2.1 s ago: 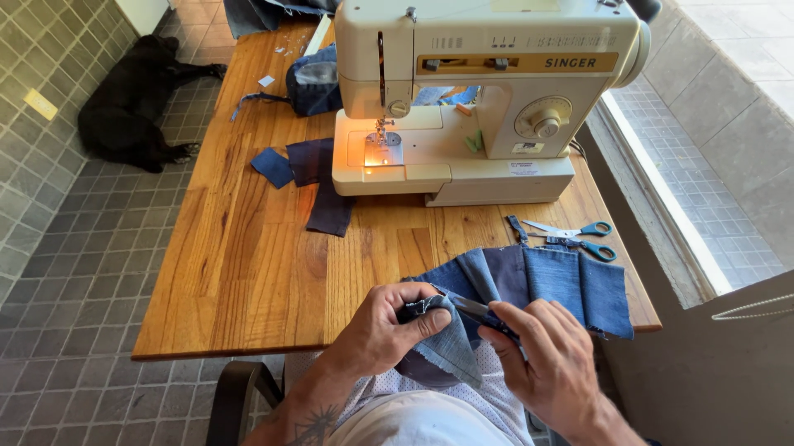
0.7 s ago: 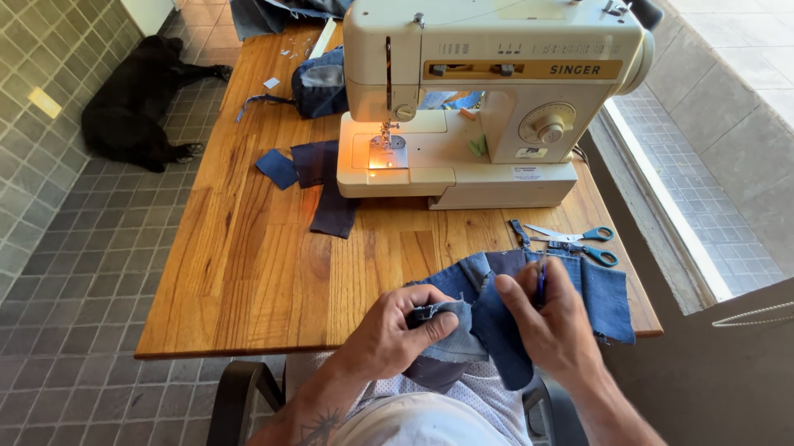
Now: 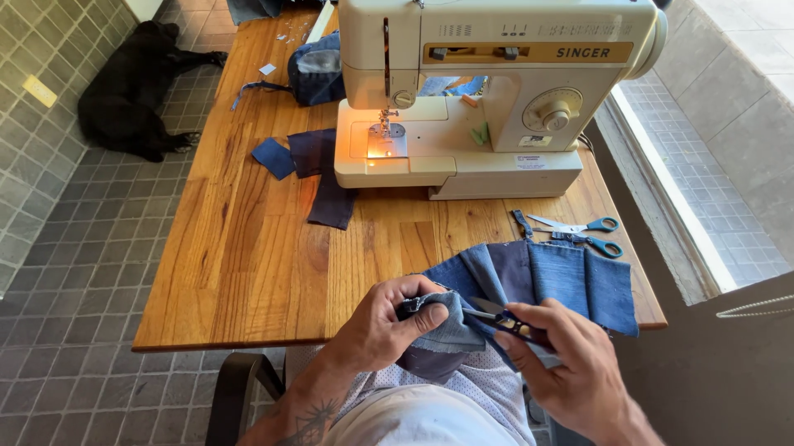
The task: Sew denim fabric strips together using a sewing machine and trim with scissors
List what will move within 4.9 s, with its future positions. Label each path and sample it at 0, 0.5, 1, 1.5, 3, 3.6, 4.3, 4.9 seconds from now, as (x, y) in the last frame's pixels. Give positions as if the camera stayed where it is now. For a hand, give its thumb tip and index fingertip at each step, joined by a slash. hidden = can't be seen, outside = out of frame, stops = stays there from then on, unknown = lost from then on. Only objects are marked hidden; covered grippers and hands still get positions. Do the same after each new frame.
dark blue thread snips: (506, 321) (496, 323) (506, 293) (511, 256) (496, 318) (512, 300) (471, 286) (527, 267)
dark navy denim square: (499, 341) (479, 325) (498, 343) (508, 333) (481, 322) (484, 317) (501, 342) (506, 319)
left hand: (447, 311)/(445, 315) (445, 311)/(442, 316) (452, 315)/(450, 320) (455, 324)/(461, 318) (438, 310)/(434, 319) (438, 312)/(436, 322) (445, 319)/(443, 323) (445, 307)/(457, 304)
right hand: (499, 338)/(508, 312) (487, 334)/(503, 314) (500, 304)/(506, 298) (501, 271)/(500, 279) (493, 331)/(496, 299) (502, 310)/(506, 285) (466, 295)/(442, 288) (507, 270)/(499, 270)

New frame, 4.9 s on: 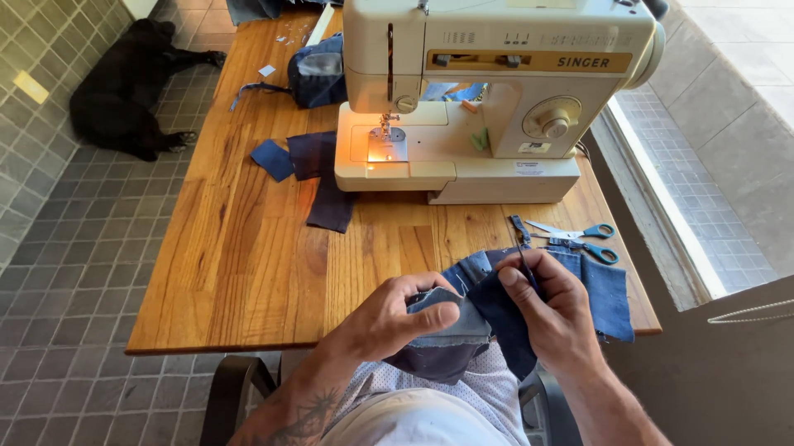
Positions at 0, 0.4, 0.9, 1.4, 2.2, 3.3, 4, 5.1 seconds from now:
dark blue thread snips: (527, 271) (526, 259) (513, 310) (502, 324) (499, 327) (498, 294) (519, 286) (494, 320)
dark navy denim square: (506, 322) (500, 318) (495, 336) (481, 328) hidden (494, 353) (481, 328) (473, 318)
left hand: (448, 310)/(457, 307) (461, 306)/(461, 303) (455, 313)/(455, 305) (457, 315)/(455, 308) (458, 318)/(452, 320) (461, 338)/(452, 340) (440, 312)/(438, 310) (444, 311)/(437, 318)
right hand: (507, 273)/(499, 274) (511, 260)/(499, 262) (500, 324)/(497, 277) (483, 331)/(486, 302) (482, 335)/(484, 312) (470, 311)/(480, 326) (509, 303)/(512, 291) (483, 328)/(487, 296)

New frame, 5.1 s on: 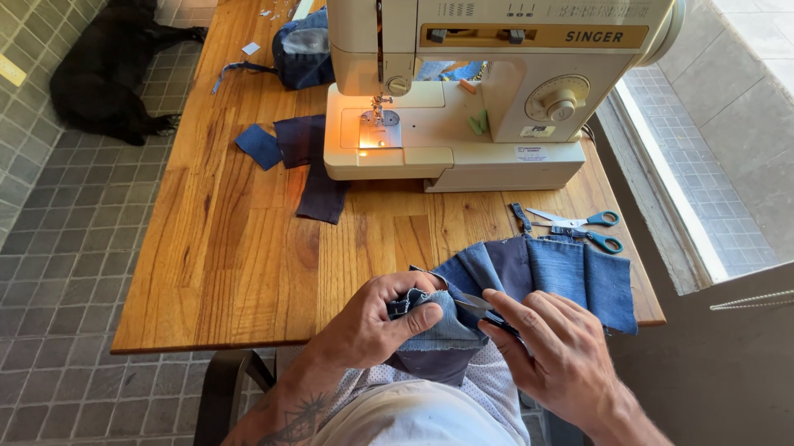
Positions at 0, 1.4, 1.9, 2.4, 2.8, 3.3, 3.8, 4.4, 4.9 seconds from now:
dark blue thread snips: (494, 318) (485, 319) (504, 295) (490, 259) (542, 244) (571, 230) (529, 252) (505, 331) (504, 330)
dark navy denim square: (471, 316) hidden (476, 313) (501, 359) (497, 319) (518, 322) (510, 354) (485, 322) (484, 319)
left hand: (440, 309)/(434, 315) (441, 315)/(435, 318) (445, 323)/(443, 329) (452, 338)/(443, 342) (458, 311)/(447, 303) (459, 336)/(459, 324) (452, 333)/(449, 330) (443, 319)/(436, 320) (442, 317)/(436, 318)
right hand: (482, 326)/(486, 293) (476, 331)/(480, 300) (492, 305)/(501, 278) (451, 296)/(472, 299) (489, 259)/(527, 268) (511, 247)/(557, 258) (509, 260)/(533, 278) (493, 348)/(508, 320) (489, 344)/(504, 318)

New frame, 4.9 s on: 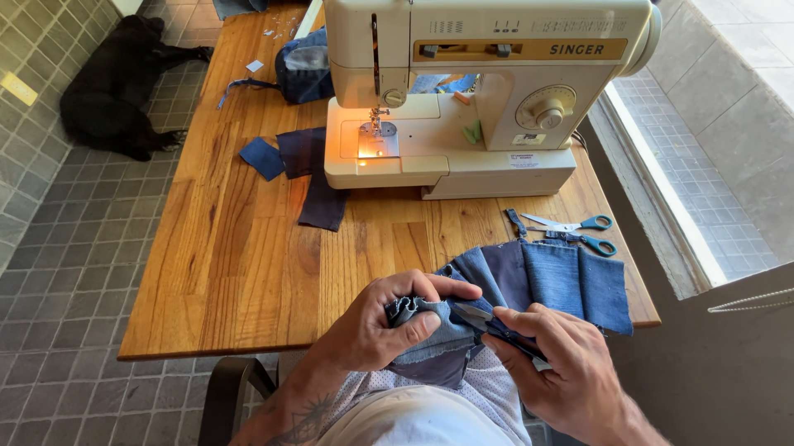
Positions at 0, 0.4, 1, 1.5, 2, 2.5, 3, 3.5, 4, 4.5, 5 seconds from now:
left hand: (438, 314)/(432, 316) (440, 316)/(437, 317) (441, 317)/(435, 318) (440, 323)/(438, 322) (435, 318)/(431, 320) (436, 318)/(433, 320) (436, 319)/(435, 321) (434, 324)/(431, 323) (435, 325)/(432, 325) (430, 328)/(430, 330) (426, 332)/(426, 334)

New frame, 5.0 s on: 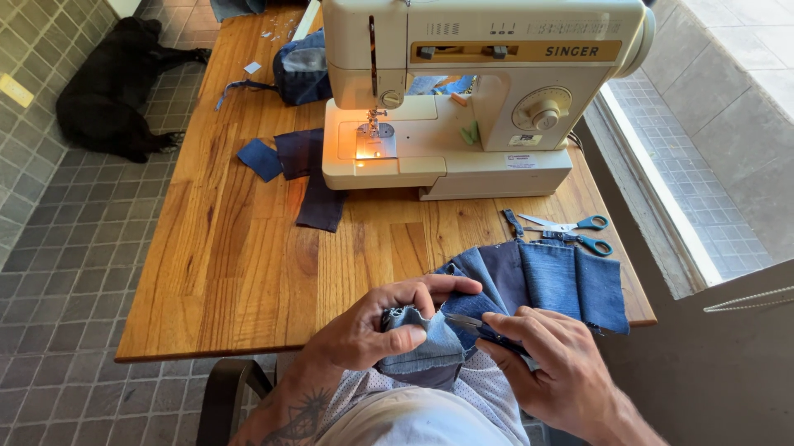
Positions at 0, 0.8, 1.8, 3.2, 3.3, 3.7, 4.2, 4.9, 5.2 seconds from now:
patchwork denim strip: (478, 274) (476, 274) (477, 275) (448, 294) (448, 291) (448, 293) (451, 299) (442, 294) (426, 292)
dark blue thread snips: (486, 331) (485, 331) (503, 324) (471, 141) (463, 138) (450, 149) stops
dark navy denim square: (471, 312) (470, 311) (465, 307) (431, 151) (429, 150) (437, 151) stops
left hand: (424, 332)/(423, 334) (423, 332)/(421, 332) (405, 332)/(402, 327) (346, 247)/(362, 207) (343, 249)/(364, 205) (339, 247)/(328, 231) (388, 270)/(380, 269) (379, 241)/(377, 241) (359, 267)/(359, 249)
right hand: (476, 345)/(485, 322) (478, 343)/(486, 322) (487, 338)/(499, 320) (442, 145)/(484, 152) (431, 153)/(478, 157) (437, 175)/(455, 172) (438, 283)/(436, 213) (463, 206)/(468, 196) (370, 340)/(346, 270)

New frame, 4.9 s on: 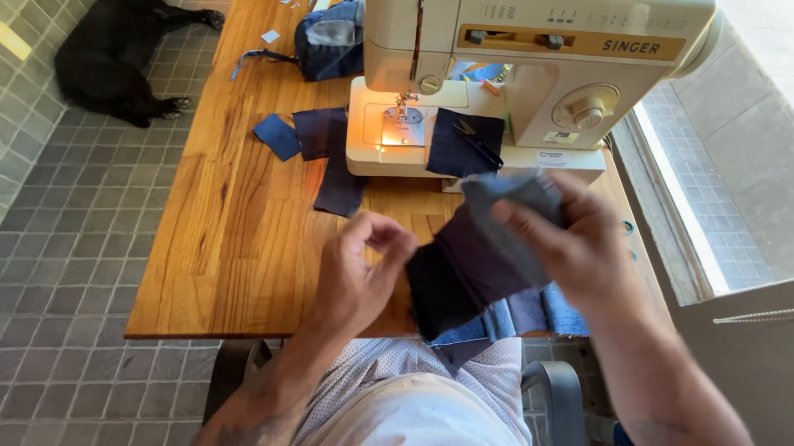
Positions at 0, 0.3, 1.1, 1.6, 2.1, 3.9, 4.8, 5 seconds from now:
patchwork denim strip: (465, 297) (449, 298) (408, 288) (293, 270) (265, 268) (179, 360) (349, 306) (268, 278)
dark purple fabric scrap: (459, 357) (459, 357) (459, 357) (459, 357) (459, 357) (325, 227) (319, 227) (319, 227)
left hand: (412, 246)/(403, 241) (389, 271)/(385, 249) (207, 255)/(204, 291) (62, 250)/(69, 272) (38, 258)/(43, 274) (275, 310)/(279, 298) (244, 369)/(265, 343) (180, 273)/(180, 279)
right hand: (500, 212)/(505, 201) (401, 351)/(379, 277) (618, 289)/(653, 284) (522, 275)/(528, 275) (484, 270)/(498, 261) (347, 279)/(321, 255) (482, 238)/(490, 243) (456, 282)/(472, 295)

